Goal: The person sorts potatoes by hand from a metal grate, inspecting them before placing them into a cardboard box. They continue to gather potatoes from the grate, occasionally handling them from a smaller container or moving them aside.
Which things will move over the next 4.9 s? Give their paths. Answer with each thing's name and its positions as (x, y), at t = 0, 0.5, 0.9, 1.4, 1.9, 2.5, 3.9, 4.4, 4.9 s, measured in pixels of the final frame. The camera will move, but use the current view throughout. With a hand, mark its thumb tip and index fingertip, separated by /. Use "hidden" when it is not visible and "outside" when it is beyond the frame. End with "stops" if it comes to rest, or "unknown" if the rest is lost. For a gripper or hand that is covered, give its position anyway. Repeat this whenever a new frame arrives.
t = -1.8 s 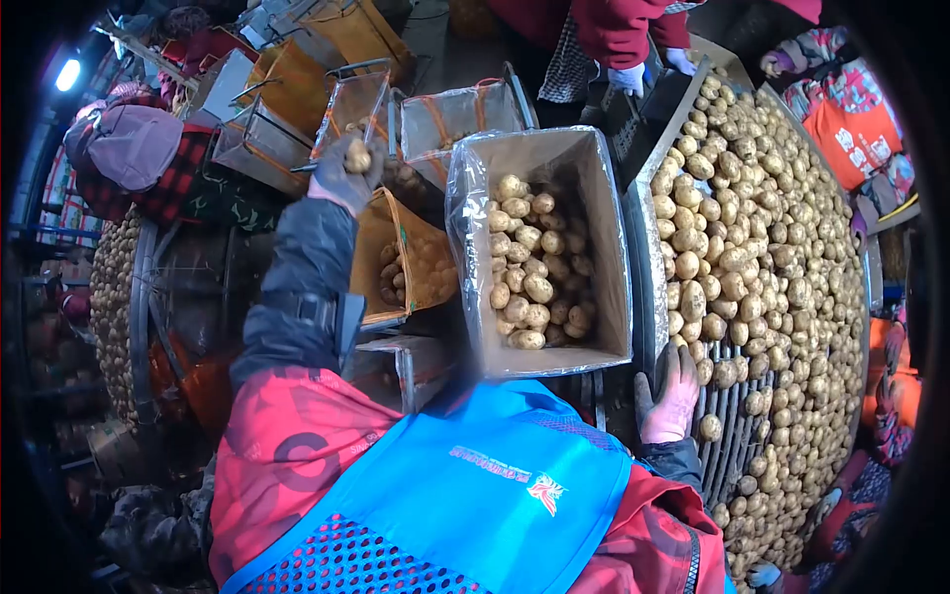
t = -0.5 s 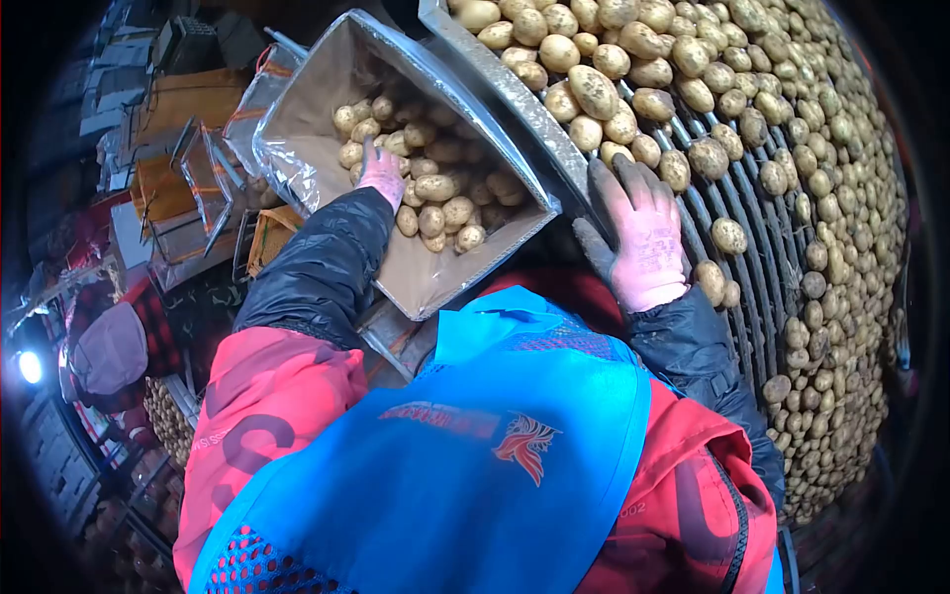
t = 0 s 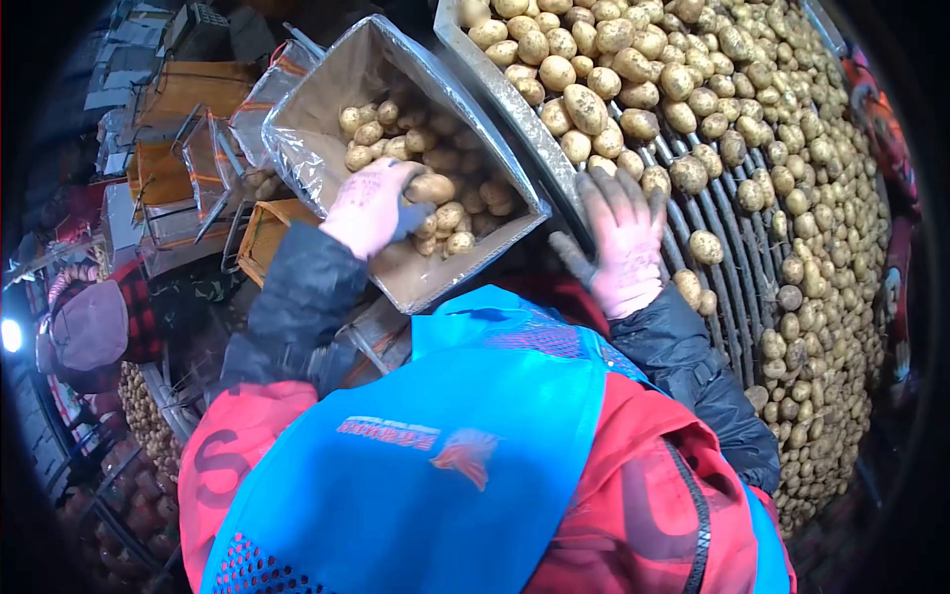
oval brownish potato: (430, 189) (525, 234) (523, 246) (492, 264) (316, 377) hidden hidden hidden hidden
left hand: (427, 208)/(420, 173) (526, 269)/(520, 216) (509, 258)/(509, 228) (499, 303)/(473, 248) (329, 381)/(305, 365) (400, 120)/(358, 113) (494, 225)/(490, 216) (488, 203)/(478, 200) (381, 143)/(367, 120)
right hand: (560, 241)/(580, 176) (536, 265)/(524, 198) (524, 283)/(513, 206) (496, 305)/(483, 223) (521, 257)/(510, 205) (555, 226)/(532, 174) (542, 229)/(529, 173) stops

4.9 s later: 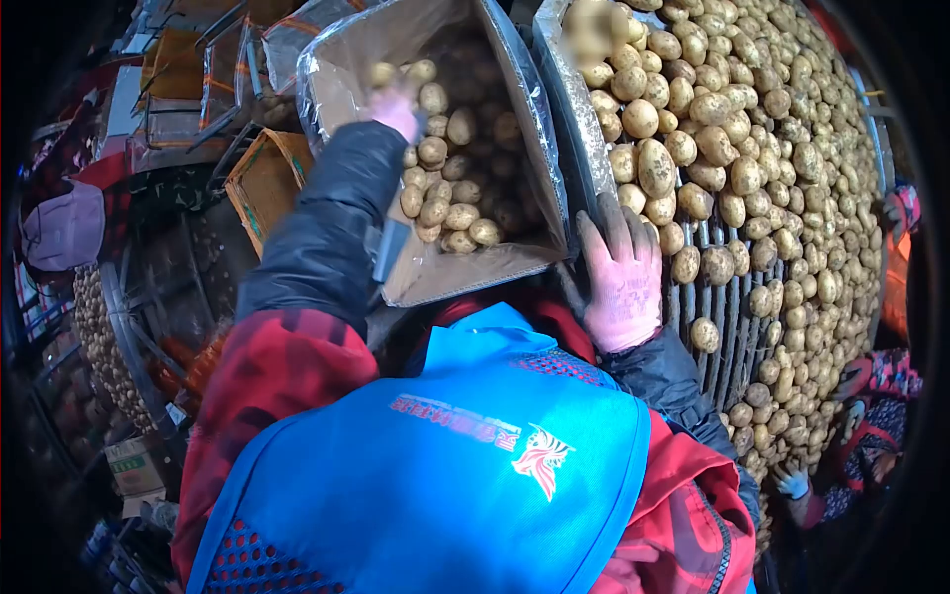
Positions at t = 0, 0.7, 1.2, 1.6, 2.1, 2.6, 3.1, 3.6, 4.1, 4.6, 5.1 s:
oblong dirt-speckled potato: hidden hidden hidden hidden hidden (459, 141) (432, 202) (381, 204) (395, 238) (552, 301) (561, 262)
left hand: (420, 110)/(414, 80) (434, 162)/(434, 150) (437, 156)/(435, 152) (442, 157)/(441, 151) (441, 156)/(437, 147) (458, 173)/(461, 112) (431, 232)/(429, 169) (348, 236)/(404, 185) (361, 227)/(433, 255) (515, 265)/(549, 314) (527, 296)/(543, 230)
right hand: (571, 269)/(586, 213) (572, 270)/(588, 213) (571, 271)/(589, 218) (571, 271)/(590, 218) (572, 271)/(590, 220) (570, 271)/(589, 223) (569, 268)/(587, 223) (578, 266)/(588, 222) (560, 280)/(590, 227) (577, 295)/(536, 267) (640, 249)/(561, 232)

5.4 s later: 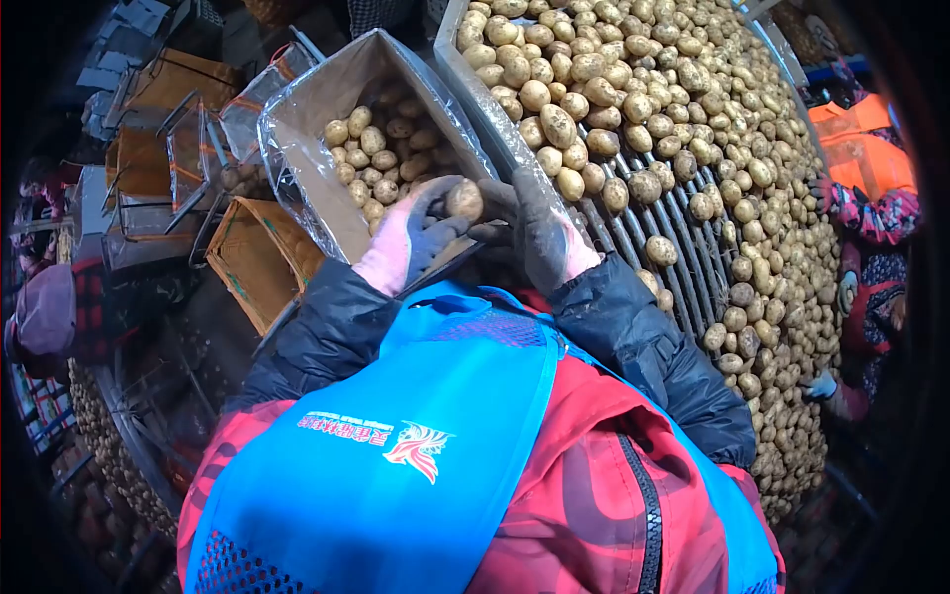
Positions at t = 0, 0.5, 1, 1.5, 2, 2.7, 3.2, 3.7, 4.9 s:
muddy round potato: hidden hidden hidden hidden hidden hidden hidden (651, 212) (627, 191)
left hand: (460, 225)/(455, 183) (424, 216)/(400, 197) (562, 140)/(581, 114) (582, 184)/(611, 123) (606, 167)/(622, 113) (636, 123)/(643, 90) (633, 149)/(631, 117) (639, 221)/(642, 203) (614, 164)/(631, 199)
right hand: (524, 174)/(479, 193) (576, 278)/(584, 242) (631, 309)/(673, 272) (634, 212)/(642, 176) (631, 166)/(634, 122) (669, 232)/(701, 214) (644, 225)/(664, 197) (640, 228)/(667, 192) (665, 235)/(620, 238)

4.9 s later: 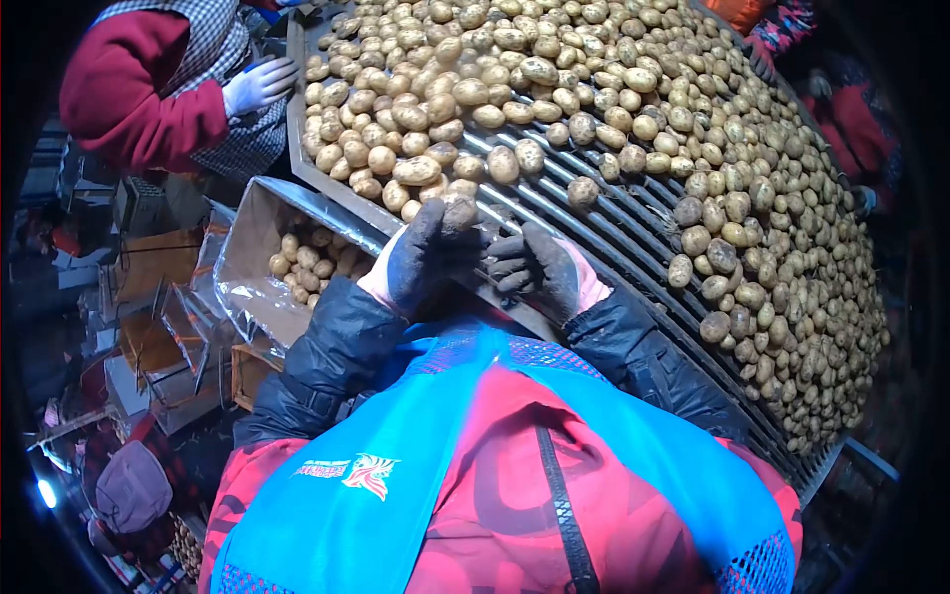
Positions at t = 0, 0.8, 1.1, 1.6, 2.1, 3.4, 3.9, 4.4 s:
muddy round potato: (459, 212) (433, 237) (503, 272) (512, 280) (499, 275) (436, 276) hidden hidden
left hand: (427, 201)/(471, 214) (394, 222)/(462, 243) (480, 248)/(522, 255) (488, 257)/(526, 264) (505, 298)/(518, 280) (419, 272)/(449, 258) (308, 277)/(350, 257) (575, 148)/(598, 159)
right hand: (530, 222)/(495, 248) (547, 298)/(569, 249) (478, 297)/(488, 229) (514, 267)/(512, 240) (505, 303)/(511, 250) (448, 307)/(448, 269) (508, 250)/(524, 230) (595, 234)/(594, 196)

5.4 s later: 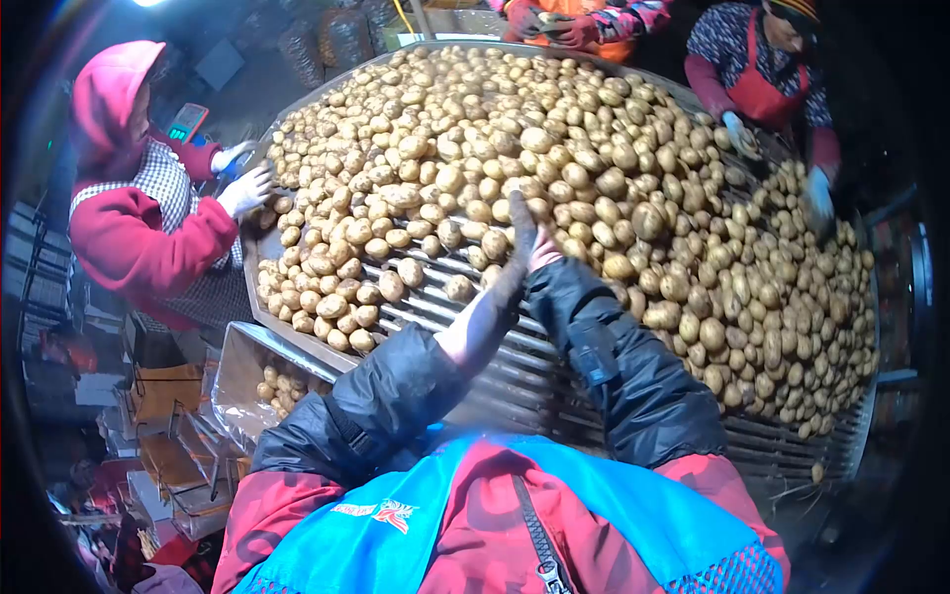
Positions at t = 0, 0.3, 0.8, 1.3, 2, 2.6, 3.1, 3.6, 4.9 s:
large round yellow potato: hidden hidden (396, 276) (406, 347) (422, 374) (391, 418) (270, 456) hidden hidden
large dirt-patched potato: hidden hidden hidden hidden (436, 312) (304, 398) (245, 437) hidden hidden
left hand: (532, 269)/(543, 258) (425, 313)/(429, 289) (369, 287)/(414, 292) (401, 313)/(432, 314) (442, 395)/(449, 342) (365, 378)/(398, 378) (237, 442)/(253, 426) (200, 437)/(205, 425) (344, 318)/(318, 291)
right hand: (513, 203)/(516, 196) (436, 156)/(451, 127) (391, 230)/(402, 218) (602, 210)/(628, 177) (422, 336)/(424, 284) (360, 365)/(358, 357) (388, 333)/(381, 323) (480, 298)/(476, 293) (469, 169)/(476, 165)

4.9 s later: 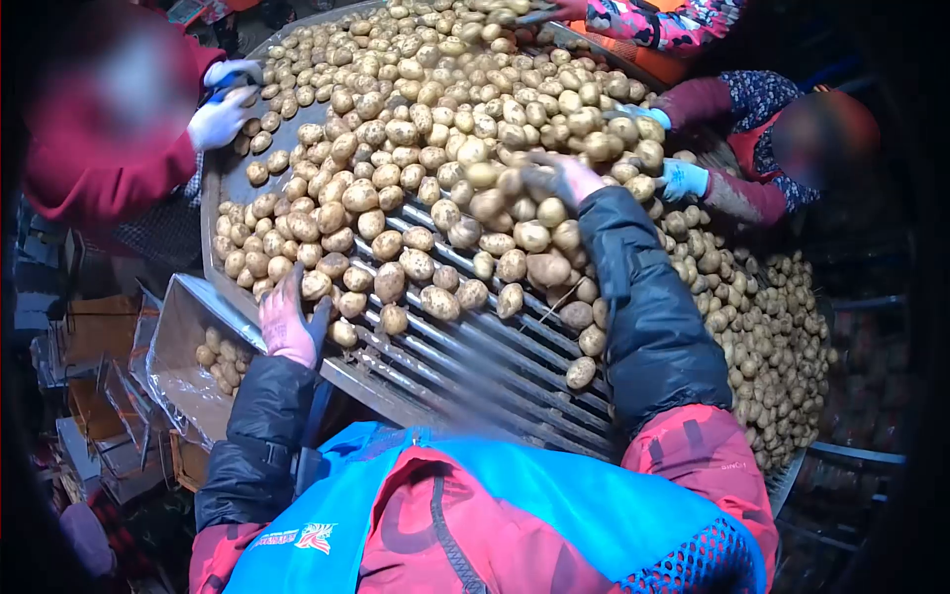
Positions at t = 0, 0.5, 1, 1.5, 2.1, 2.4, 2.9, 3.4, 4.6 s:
pale oval potato: hidden hidden hidden hidden (448, 280) (411, 320) (341, 378) (338, 380) (351, 390)
left hand: (324, 303)/(297, 263) (324, 302)/(296, 264) (326, 302)/(297, 264) (326, 301)/(298, 263) (316, 312)/(281, 278) (372, 353)/(368, 303) (336, 357)/(359, 343) (315, 345)/(343, 350) (311, 351)/(361, 331)
right hand: (523, 164)/(521, 156) (376, 340)/(371, 293) (463, 162)/(469, 139) (469, 204)/(472, 177) (449, 264)/(441, 277) (416, 296)/(404, 307) (382, 286)/(377, 251) (440, 273)/(436, 240) (483, 152)/(468, 144)

